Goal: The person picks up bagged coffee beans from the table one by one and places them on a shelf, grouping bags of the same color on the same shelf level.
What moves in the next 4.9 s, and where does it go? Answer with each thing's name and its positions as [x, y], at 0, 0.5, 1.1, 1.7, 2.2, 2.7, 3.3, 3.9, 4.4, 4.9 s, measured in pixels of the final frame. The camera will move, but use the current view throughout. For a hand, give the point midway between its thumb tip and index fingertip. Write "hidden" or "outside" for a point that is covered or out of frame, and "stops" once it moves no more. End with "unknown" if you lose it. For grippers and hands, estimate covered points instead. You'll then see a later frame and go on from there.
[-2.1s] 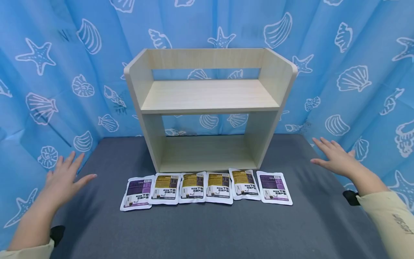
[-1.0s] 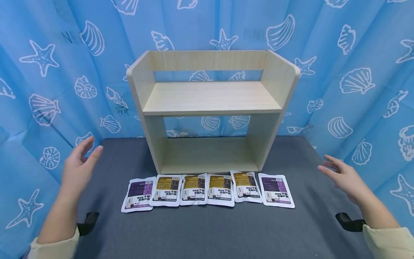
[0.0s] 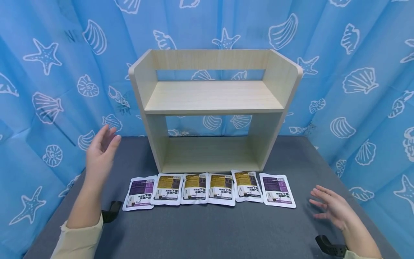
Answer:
purple and white coffee bag: [278, 190] [278, 190] [278, 190] [278, 190] [278, 190] [277, 188] [277, 186] [279, 185] [283, 184] [282, 181]
left hand: [118, 129] [124, 123] [129, 115] [135, 105] [137, 92] [139, 86] [142, 85] stops
right hand: [319, 186] [319, 194] [311, 196] [300, 195] [298, 197] unknown

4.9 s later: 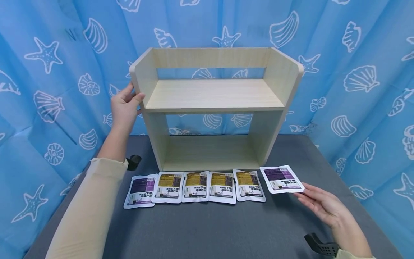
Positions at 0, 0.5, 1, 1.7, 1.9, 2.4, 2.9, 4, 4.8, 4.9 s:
purple and white coffee bag: [282, 179] [277, 176] [277, 172] [274, 161] [274, 159] [273, 156] [274, 150] [273, 129] [266, 112] [266, 110]
right hand: [306, 187] [303, 183] [303, 179] [304, 168] [303, 166] [303, 163] [304, 157] [307, 137] [297, 119] [296, 117]

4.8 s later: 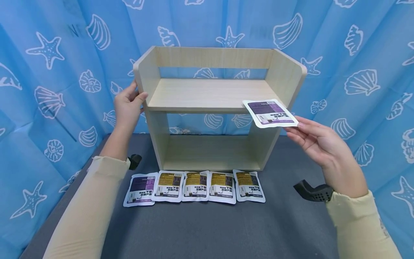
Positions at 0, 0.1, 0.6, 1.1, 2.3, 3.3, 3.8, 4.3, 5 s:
purple and white coffee bag: [270, 113] [269, 111] [262, 102] [258, 96] [250, 91] [246, 93] stops
right hand: [300, 120] [299, 118] [289, 109] [282, 99] [273, 92] [273, 96] [286, 107] [294, 129] [295, 149]

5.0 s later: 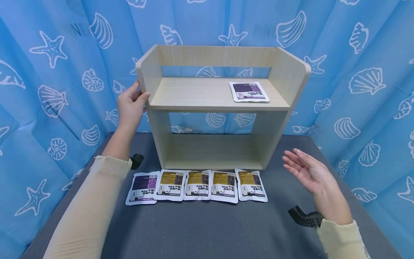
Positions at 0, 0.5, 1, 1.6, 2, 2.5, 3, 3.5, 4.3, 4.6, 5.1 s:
yellow and white coffee bag: [251, 185] [251, 185] [251, 185] [251, 185] [251, 185] [251, 185] [251, 185] [251, 185] [252, 182] [254, 182] [255, 176]
left hand: [150, 84] [146, 96] [152, 115] [156, 121] [158, 122] stops
right hand: [298, 149] [299, 159] [300, 167] [300, 173] [292, 179] [288, 188] [279, 193] [274, 191] [267, 189] [272, 188] [274, 183]

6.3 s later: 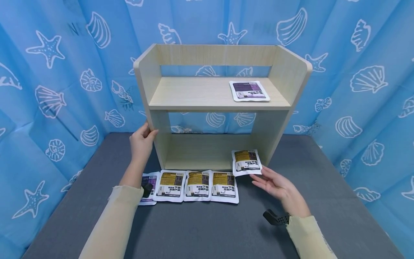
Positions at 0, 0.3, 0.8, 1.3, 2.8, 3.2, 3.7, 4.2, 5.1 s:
yellow and white coffee bag: [246, 163] [245, 159] [243, 156] stops
right hand: [266, 167] [264, 163] [261, 160] [259, 157] [259, 165] [263, 170] [259, 180] [254, 190] [246, 196]

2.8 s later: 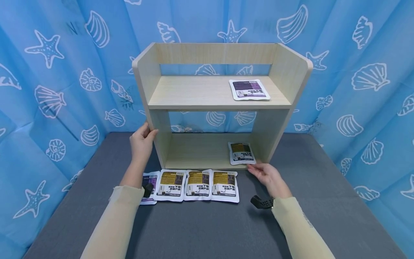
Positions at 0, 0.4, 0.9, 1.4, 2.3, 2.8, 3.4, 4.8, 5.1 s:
yellow and white coffee bag: [224, 186] [224, 186] [224, 186] [224, 186] [224, 186] [225, 184] [227, 182] [224, 163] [221, 160]
right hand: [260, 164] [263, 169] [260, 179] [254, 189] [247, 196] [241, 192] [245, 188] [243, 167] [241, 165]

